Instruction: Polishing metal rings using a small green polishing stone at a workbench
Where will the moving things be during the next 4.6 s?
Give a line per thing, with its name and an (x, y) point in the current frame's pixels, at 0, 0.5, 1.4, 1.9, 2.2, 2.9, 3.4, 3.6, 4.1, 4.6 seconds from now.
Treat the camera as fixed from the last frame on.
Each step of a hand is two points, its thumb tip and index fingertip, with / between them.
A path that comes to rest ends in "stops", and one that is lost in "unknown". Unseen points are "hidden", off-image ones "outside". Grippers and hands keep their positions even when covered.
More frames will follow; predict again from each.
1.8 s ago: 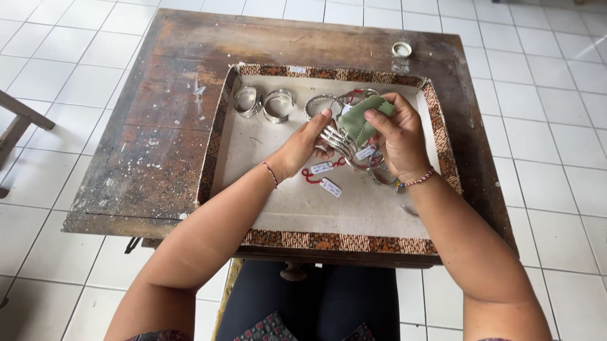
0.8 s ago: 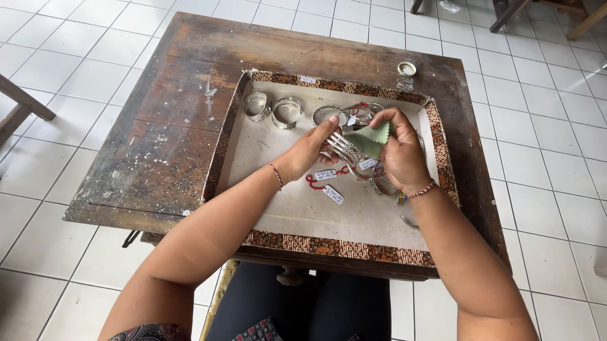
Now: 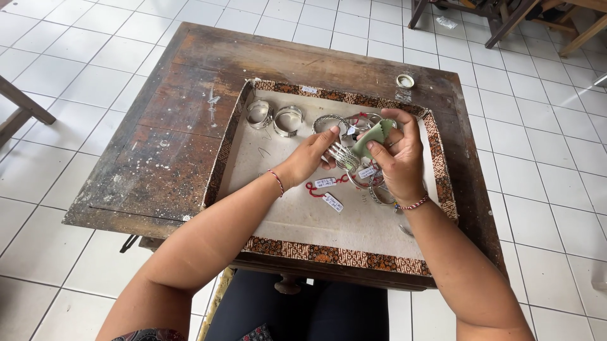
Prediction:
green polishing cloth: (373, 137) (360, 141) (365, 145) (353, 151) (353, 148) (350, 162) (351, 163) (347, 170) (350, 168) (348, 173)
silver multi-band cuff bracelet: (343, 154) (346, 160) (345, 152) (342, 144) (341, 141) (340, 146) (342, 149) (342, 149) (348, 151) (347, 153)
left hand: (336, 126)/(343, 150) (340, 133)/(344, 150) (336, 126)/(340, 139) (340, 131)/(334, 144) (336, 128)/(332, 141) (331, 118)/(337, 142) (334, 125)/(334, 147) (350, 140)/(337, 148) (349, 138)/(344, 145) (348, 138)/(343, 150)
right hand: (366, 142)/(384, 113) (363, 142)/(377, 127) (368, 146)/(379, 125) (359, 154)/(364, 149) (354, 150)/(364, 148) (354, 154)/(354, 165) (349, 159)/(348, 163) (346, 159)/(343, 159) (345, 158)/(348, 165) (346, 162)/(353, 170)

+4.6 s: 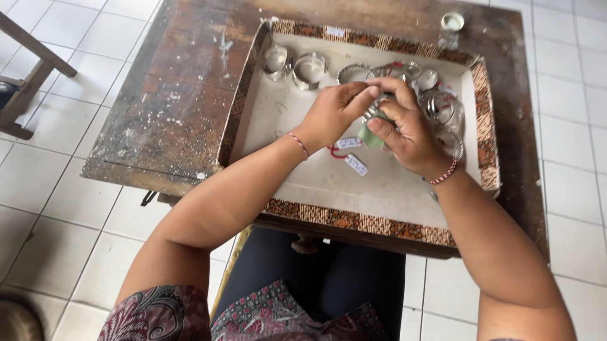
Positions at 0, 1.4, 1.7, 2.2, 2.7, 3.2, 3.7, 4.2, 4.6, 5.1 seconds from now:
silver multi-band cuff bracelet: (374, 108) (364, 105) (368, 109) (368, 110) (365, 112) (362, 107) (357, 105) (360, 108) stops
left hand: (376, 90)/(368, 104) (361, 71)/(364, 101) (369, 79)/(371, 104) (366, 80)/(368, 111) (365, 79)/(362, 112) (359, 68)/(361, 99) (354, 64)/(353, 103) (358, 66)/(360, 103) (360, 69)/(358, 105) (360, 72)/(367, 100)

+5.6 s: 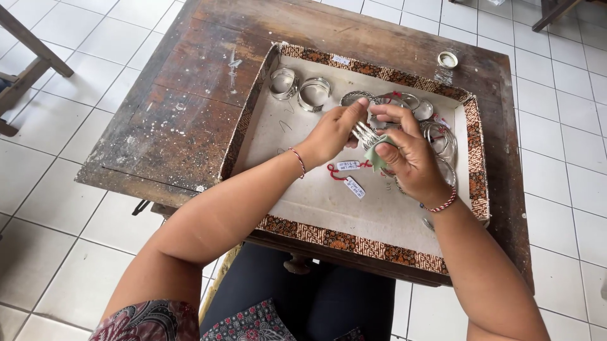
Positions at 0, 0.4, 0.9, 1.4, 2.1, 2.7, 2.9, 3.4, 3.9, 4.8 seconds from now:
silver multi-band cuff bracelet: (367, 134) (371, 127) (372, 130) (370, 129) (372, 130) (373, 131) (369, 130) (369, 129) (373, 131) (372, 123)
left hand: (365, 98)/(364, 133) (383, 116)/(374, 105) (384, 125)/(379, 125) (378, 116)/(371, 124) (377, 116)/(376, 119) (381, 121)/(378, 125) (368, 104)/(374, 113) (374, 104)/(365, 105) (380, 115)/(379, 121) (368, 101)/(370, 103)
right hand: (376, 144)/(379, 153) (384, 137)/(383, 151) (390, 134)/(389, 149) (382, 138)/(378, 147) (377, 142)/(379, 155) (385, 136)/(384, 151) (379, 137)/(377, 149) (377, 141)/(374, 155) (387, 131)/(381, 150) (378, 139)/(377, 149)

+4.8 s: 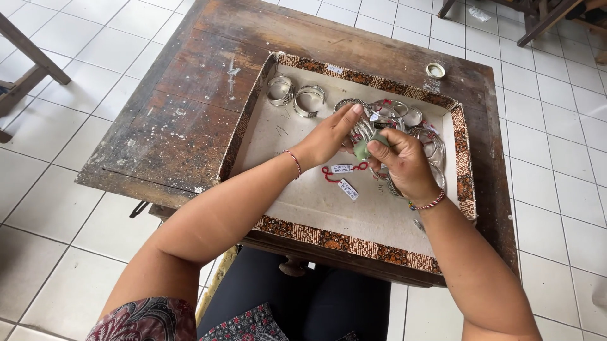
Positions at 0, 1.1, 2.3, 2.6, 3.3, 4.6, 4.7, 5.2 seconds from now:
left hand: (360, 107)/(363, 109) (366, 116)/(368, 116) (367, 114)/(358, 110) (371, 124)/(369, 118) (375, 132)/(376, 117) (367, 107)/(368, 106) (365, 113)/(365, 109) (357, 104)/(369, 116)
right hand: (370, 142)/(370, 152) (366, 148)/(370, 153) (367, 145)/(370, 157) (375, 137)/(372, 154) (370, 144)/(377, 157) (388, 145)/(371, 142) (389, 139)/(369, 143) (369, 142)/(365, 149)

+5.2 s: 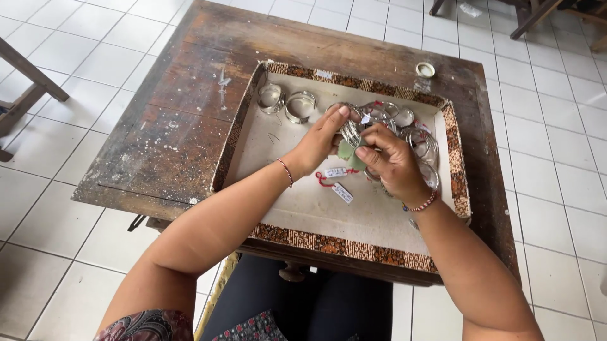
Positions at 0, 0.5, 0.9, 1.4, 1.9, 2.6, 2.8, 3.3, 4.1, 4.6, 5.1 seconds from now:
left hand: (346, 109)/(359, 119) (342, 107)/(358, 122) (345, 108)/(360, 117) (347, 109)/(362, 122) (345, 110)/(362, 123) (353, 113)/(364, 120) (356, 119)/(361, 122) (359, 121)/(361, 117) (361, 127)/(367, 119) stops
right hand: (358, 146)/(355, 152) (357, 147)/(361, 158) (357, 147)/(362, 153) (355, 149)/(359, 155) (354, 148)/(363, 155) (355, 148)/(363, 156) (356, 146)/(361, 155) (358, 147)/(360, 154) (365, 141)/(369, 154) (358, 148)/(360, 156) (355, 152)/(361, 157)

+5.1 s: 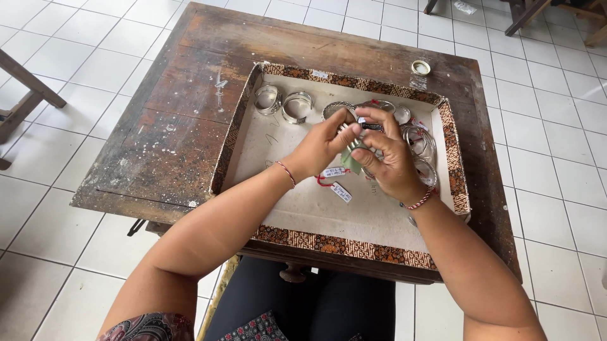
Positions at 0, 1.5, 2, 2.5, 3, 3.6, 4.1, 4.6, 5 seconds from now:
left hand: (360, 126)/(356, 127) (345, 111)/(352, 129) (340, 105)/(349, 127) (343, 108)/(349, 127) (357, 119)/(350, 120) (346, 111)/(352, 130) (342, 107)/(351, 130) (349, 105)/(344, 106) (348, 114)/(366, 135)
right hand: (352, 150)/(359, 155) (353, 151)/(361, 156) (356, 149)/(361, 154) (355, 148)/(360, 155) (354, 150)/(360, 158) (358, 149)/(363, 157) (356, 149)/(360, 156) (366, 147)/(371, 159) (359, 155)/(361, 163)

